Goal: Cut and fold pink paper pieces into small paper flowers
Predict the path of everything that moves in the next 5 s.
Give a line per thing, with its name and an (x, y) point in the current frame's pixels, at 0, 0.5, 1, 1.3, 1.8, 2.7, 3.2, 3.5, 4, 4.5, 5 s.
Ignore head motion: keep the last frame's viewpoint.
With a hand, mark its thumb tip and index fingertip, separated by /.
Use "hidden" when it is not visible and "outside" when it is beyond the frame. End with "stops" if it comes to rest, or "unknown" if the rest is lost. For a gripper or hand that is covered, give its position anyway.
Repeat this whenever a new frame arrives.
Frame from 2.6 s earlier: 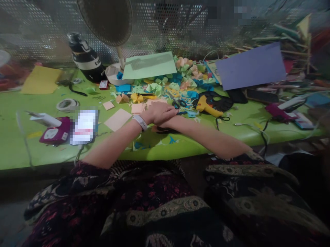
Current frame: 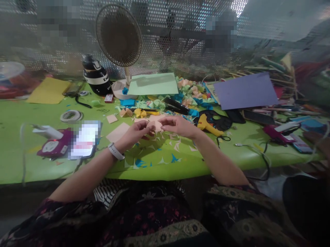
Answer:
folded pink paper flower: (156, 126) (157, 128) (156, 129) (156, 129) (156, 129) (157, 133) (157, 134) (157, 135) (157, 137) (155, 125) (156, 127)
left hand: (156, 126)/(153, 131) (157, 126)/(153, 132) (157, 128)/(152, 133) (158, 129)/(153, 133) (157, 129)/(153, 133) (158, 131)/(155, 136) (158, 132)/(157, 137) (160, 138)/(158, 137) (160, 136)/(156, 140) (155, 128)/(153, 124) (154, 126)/(155, 123)
right hand: (161, 128)/(155, 123) (160, 131)/(155, 128) (159, 133)/(155, 130) (158, 133)/(155, 132) (159, 133)/(156, 133) (158, 137)/(154, 135) (156, 136)/(153, 136) (154, 136)/(151, 135) (159, 132)/(155, 130) (156, 128)/(157, 128) (157, 127)/(159, 128)

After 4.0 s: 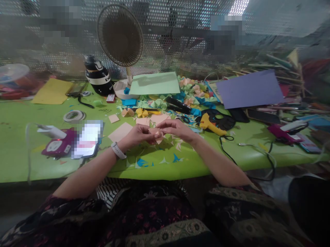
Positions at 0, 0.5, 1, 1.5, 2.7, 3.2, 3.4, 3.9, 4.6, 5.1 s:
folded pink paper flower: (158, 136) (156, 124) (157, 126) (158, 126) (157, 124) (156, 122) (157, 122) (155, 126) stops
left hand: (162, 135)/(157, 139) (156, 127)/(154, 123) (155, 125)/(156, 122) (154, 126)/(156, 122) (153, 127)/(155, 124) (152, 128)/(155, 126) (152, 126)/(153, 126) (154, 123)/(155, 127) stops
right hand: (160, 131)/(156, 129) (157, 127)/(159, 128) (159, 127)/(160, 127) (159, 127)/(160, 127) (159, 125)/(157, 126) (161, 122)/(160, 124) (161, 122)/(160, 123) (159, 125)/(158, 126) (160, 126)/(156, 126) (160, 127)/(154, 125)

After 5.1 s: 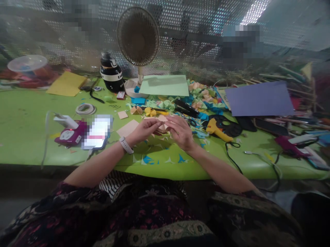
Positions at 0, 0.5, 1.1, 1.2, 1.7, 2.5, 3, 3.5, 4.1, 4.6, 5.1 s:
left hand: (164, 124)/(163, 129) (164, 122)/(163, 127) (162, 121)/(161, 124) (161, 120)/(161, 123) (163, 122)/(163, 124) (160, 125)/(164, 118) (161, 127)/(165, 125) (162, 131)/(167, 127) (161, 129)/(164, 118) (162, 126)/(163, 111) (164, 127)/(163, 115)
right hand: (168, 127)/(163, 125) (167, 129)/(160, 123) (164, 131)/(158, 119) (165, 130)/(159, 118) (167, 122)/(168, 125) (165, 127)/(166, 127) (164, 128)/(164, 127) (165, 129)/(164, 129) (165, 128)/(164, 126) (164, 127)/(164, 124) (162, 128)/(164, 129)

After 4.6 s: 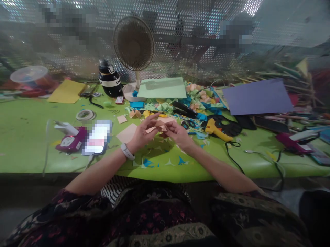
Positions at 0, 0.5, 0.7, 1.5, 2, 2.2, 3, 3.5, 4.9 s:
left hand: (161, 129)/(161, 114) (163, 130)/(162, 118) (162, 129)/(161, 118) (162, 128)/(161, 119) (162, 129)/(161, 122) (161, 128)/(161, 123) (162, 129)/(161, 124) (163, 129)/(160, 121) (160, 129)/(162, 128)

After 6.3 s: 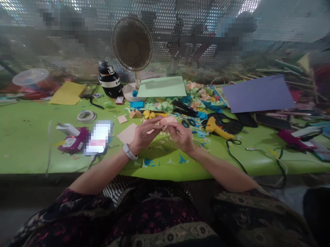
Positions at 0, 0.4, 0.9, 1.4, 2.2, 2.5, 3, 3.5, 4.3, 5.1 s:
left hand: (162, 129)/(163, 129) (162, 128)/(162, 128) (161, 128)/(159, 121) (162, 128)/(158, 120) (161, 125)/(157, 119) (162, 127)/(159, 120) (161, 125)/(158, 119) (160, 124)/(156, 117) (162, 125)/(159, 119) (159, 121)/(158, 119)
right hand: (168, 126)/(164, 126) (167, 126)/(165, 126) (166, 125)/(167, 128) (166, 124)/(167, 129) (165, 124)/(166, 130) (165, 125)/(167, 132) (167, 122)/(168, 131) (164, 128)/(166, 119) (166, 127)/(163, 125) (167, 126)/(164, 124)

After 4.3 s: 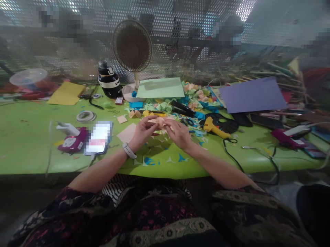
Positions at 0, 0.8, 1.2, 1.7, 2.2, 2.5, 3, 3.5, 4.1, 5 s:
right hand: (165, 126)/(162, 124) (166, 125)/(163, 123) (166, 125)/(163, 124) (166, 126)/(163, 123) (165, 127)/(162, 125) (166, 127)/(164, 123) (172, 121)/(169, 116) (170, 123)/(168, 118) (169, 124)/(166, 122) (166, 125)/(162, 126)

